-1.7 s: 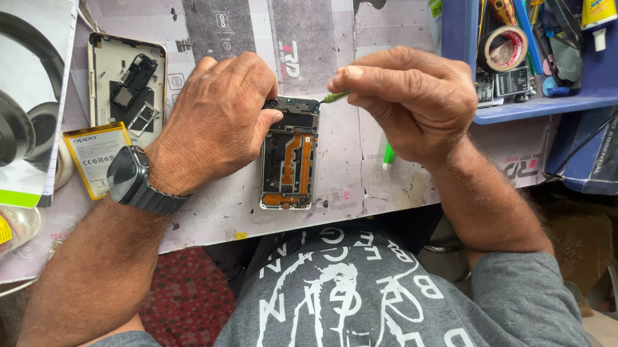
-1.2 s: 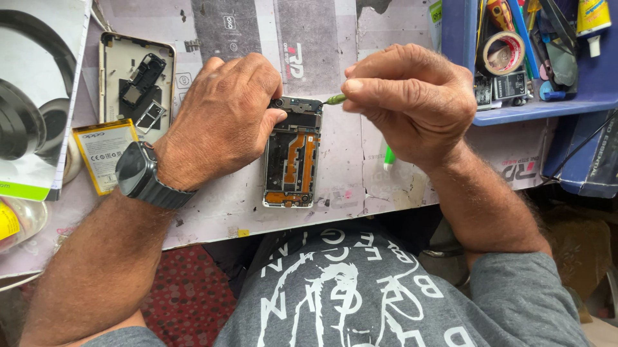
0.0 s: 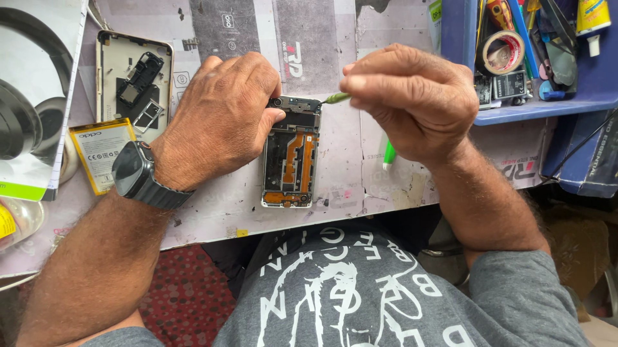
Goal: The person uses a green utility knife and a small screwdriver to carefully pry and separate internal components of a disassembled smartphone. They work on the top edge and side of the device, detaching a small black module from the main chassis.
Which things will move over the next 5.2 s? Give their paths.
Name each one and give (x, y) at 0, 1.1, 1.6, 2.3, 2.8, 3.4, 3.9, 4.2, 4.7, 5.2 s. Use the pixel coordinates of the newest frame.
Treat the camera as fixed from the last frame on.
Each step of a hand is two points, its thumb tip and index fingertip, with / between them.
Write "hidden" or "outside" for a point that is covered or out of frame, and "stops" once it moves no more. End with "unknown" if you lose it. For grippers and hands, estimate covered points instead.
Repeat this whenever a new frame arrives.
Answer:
small yellow-green screwdriver: (340, 97) (338, 103) (344, 96) (343, 95) (369, 74) (408, 57) (385, 77) (383, 79) (380, 86) (366, 101)
small black cover module: (295, 104) (295, 104) (295, 104) (295, 104) (293, 103) (262, 90) (79, 118) (107, 97) (126, 79) (126, 79)
left hand: (281, 114)/(273, 96) (282, 114)/(270, 99) (282, 113)/(270, 98) (281, 113)/(270, 99) (281, 113)/(269, 98) (249, 112)/(226, 87) (83, 136)/(39, 134) (98, 122)/(68, 120) (112, 112)/(67, 101) (254, 69)/(245, 59)
right hand: (348, 103)/(348, 84) (343, 112)/(347, 90) (342, 102)/(346, 75) (347, 95)/(345, 75) (383, 74)/(396, 39) (432, 45)/(465, 5) (404, 66)/(433, 35) (399, 63)/(423, 29) (394, 66)/(412, 36) (376, 92)/(396, 55)

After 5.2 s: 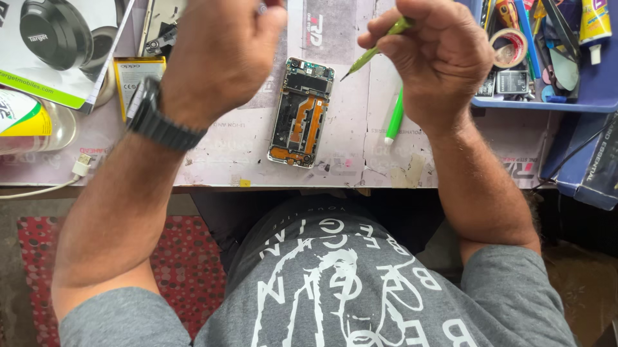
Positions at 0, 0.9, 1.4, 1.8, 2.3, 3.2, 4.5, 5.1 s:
opened smartphone chassis: (301, 113) (308, 107) (306, 109) (311, 101) (318, 105) (307, 93) (306, 105) (307, 106)
small yellow-green screwdriver: (375, 49) (354, 59) (361, 56) (356, 51) (382, 42) (412, 24) stops
green utility knife: (397, 114) (397, 114) (397, 114) (397, 114) (397, 114) (397, 114) (418, 102) (397, 102)
left hand: (287, 18)/(281, 10) (289, 159)/(271, 119) (285, 134)/(261, 77) (292, 154)/(269, 110) (307, 99)/(308, 52) (295, 73)/(313, 43) (299, 94)/(315, 52) (298, 92)/(315, 55)
right hand: (384, 41)/(401, 1) (326, 90)/(338, 63) (336, 86)/(339, 56) (331, 88)/(344, 61) (337, 90)/(349, 60) (382, 49)/(404, 8) (380, 91)/(370, 77) (360, 102)/(362, 85)

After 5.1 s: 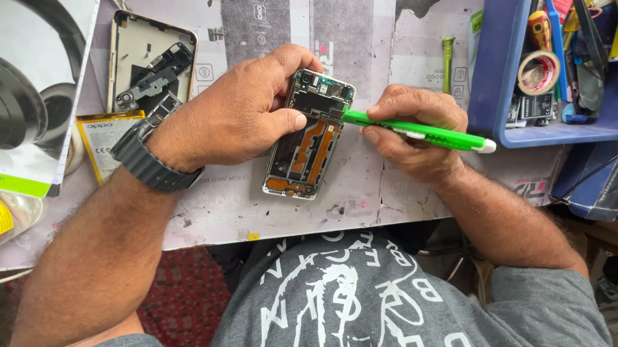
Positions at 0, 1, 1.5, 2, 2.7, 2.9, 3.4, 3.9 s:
green utility knife: (415, 131) (411, 108) (433, 118) (426, 130) (419, 129) (409, 130) (412, 134) (397, 140)
left hand: (298, 119)/(317, 71) (294, 115)/(311, 70) (294, 115)/(312, 70) (291, 111)/(310, 68) (290, 112)/(310, 69) (292, 113)/(309, 68) (276, 119)/(316, 68) (273, 123)/(313, 69)
right hand: (369, 124)/(373, 110) (367, 113)/(367, 101) (384, 115)/(384, 102) (375, 121)/(381, 110) (369, 123)/(376, 107) (360, 129)/(365, 109) (359, 132)/(366, 112) (349, 146)/(353, 128)

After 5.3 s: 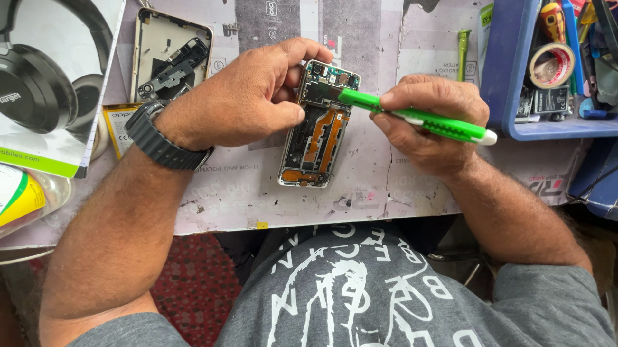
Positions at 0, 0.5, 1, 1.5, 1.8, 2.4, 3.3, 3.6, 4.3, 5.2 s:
opened smartphone chassis: (319, 124) (336, 124) (338, 124) (338, 124) (338, 124) (337, 124) (332, 127) (330, 127) (332, 123) (330, 117)
green utility knife: (415, 116) (409, 129) (391, 129) (390, 132) (390, 128) (390, 122) (385, 132) (379, 136) (352, 159) (432, 131)
left hand: (289, 111)/(328, 58) (313, 115)/(342, 60) (314, 115)/(339, 59) (313, 113)/(340, 59) (313, 114)/(339, 61) (312, 116)/(342, 62) (307, 106)/(337, 59) (300, 94)/(336, 58) (313, 82)/(334, 64) (307, 82)/(333, 59)
right hand: (379, 110)/(388, 95) (387, 127)/(394, 111) (380, 132)/(384, 112) (376, 135)/(381, 116) (380, 132)/(381, 113) (387, 128)/(383, 110) (368, 136)/(370, 112) (365, 141)/(367, 121) (339, 159)/(338, 151) (414, 124)/(427, 107)

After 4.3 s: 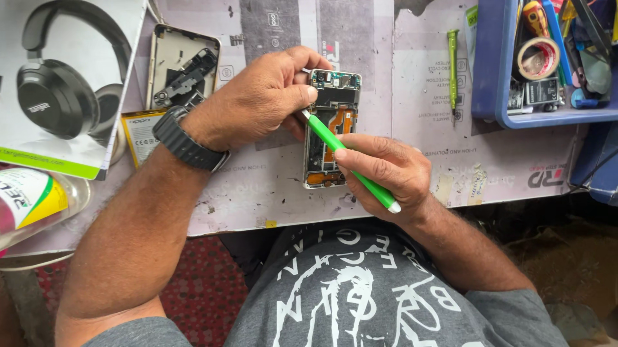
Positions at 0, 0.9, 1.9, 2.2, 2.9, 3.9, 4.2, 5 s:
opened smartphone chassis: (332, 128) (329, 123) (328, 122) (330, 123) (330, 124) (325, 134) (323, 136) (324, 142)
green utility knife: (351, 161) (426, 134) (405, 142) (430, 119) (433, 112) (414, 98) (412, 100) (414, 71)
left hand: (313, 91)/(332, 74) (307, 91)/(331, 69) (307, 93)/(329, 72) (306, 94)/(331, 73) (306, 94)/(329, 75) (304, 104)/(331, 88) (304, 106)/(330, 91) (305, 130)/(331, 89)
right hand: (340, 162)/(338, 153) (409, 127)/(420, 110) (394, 132)/(403, 117) (423, 113)/(422, 102) (433, 109)/(431, 96) (396, 102)/(395, 83) (393, 105)/(392, 84) (411, 78)/(407, 68)

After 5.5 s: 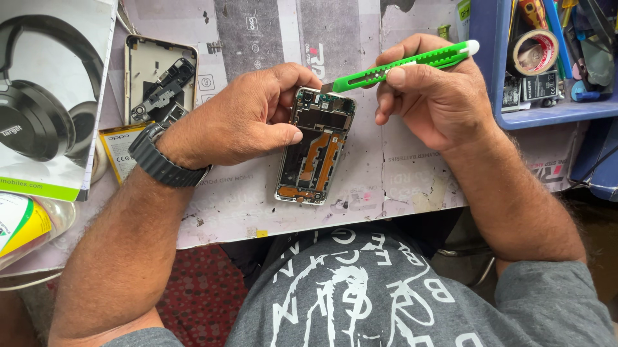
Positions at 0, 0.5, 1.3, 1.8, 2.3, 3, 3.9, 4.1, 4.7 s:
small yellow-green screwdriver: (444, 32) (444, 32) (444, 32) (444, 32) (444, 32) (445, 57) (393, 124) (422, 91) (397, 81)
green utility knife: (402, 67) (398, 68) (441, 88) (410, 162) (406, 162) (375, 129) stops
left hand: (294, 135)/(322, 87) (296, 132)/(304, 88) (294, 127)/(299, 90) (293, 119)/(297, 80) (295, 120)/(298, 81) (302, 117)/(304, 73) (316, 122)/(310, 82) (319, 122)/(310, 83) (314, 130)/(311, 87)
right hand: (400, 69)/(393, 68) (398, 68)/(388, 61) (424, 91)/(424, 69) (384, 147)/(401, 133) (382, 145)/(397, 128) (411, 94)/(428, 56) (401, 110)/(412, 109) (414, 92)/(434, 98) (382, 99)/(435, 44)

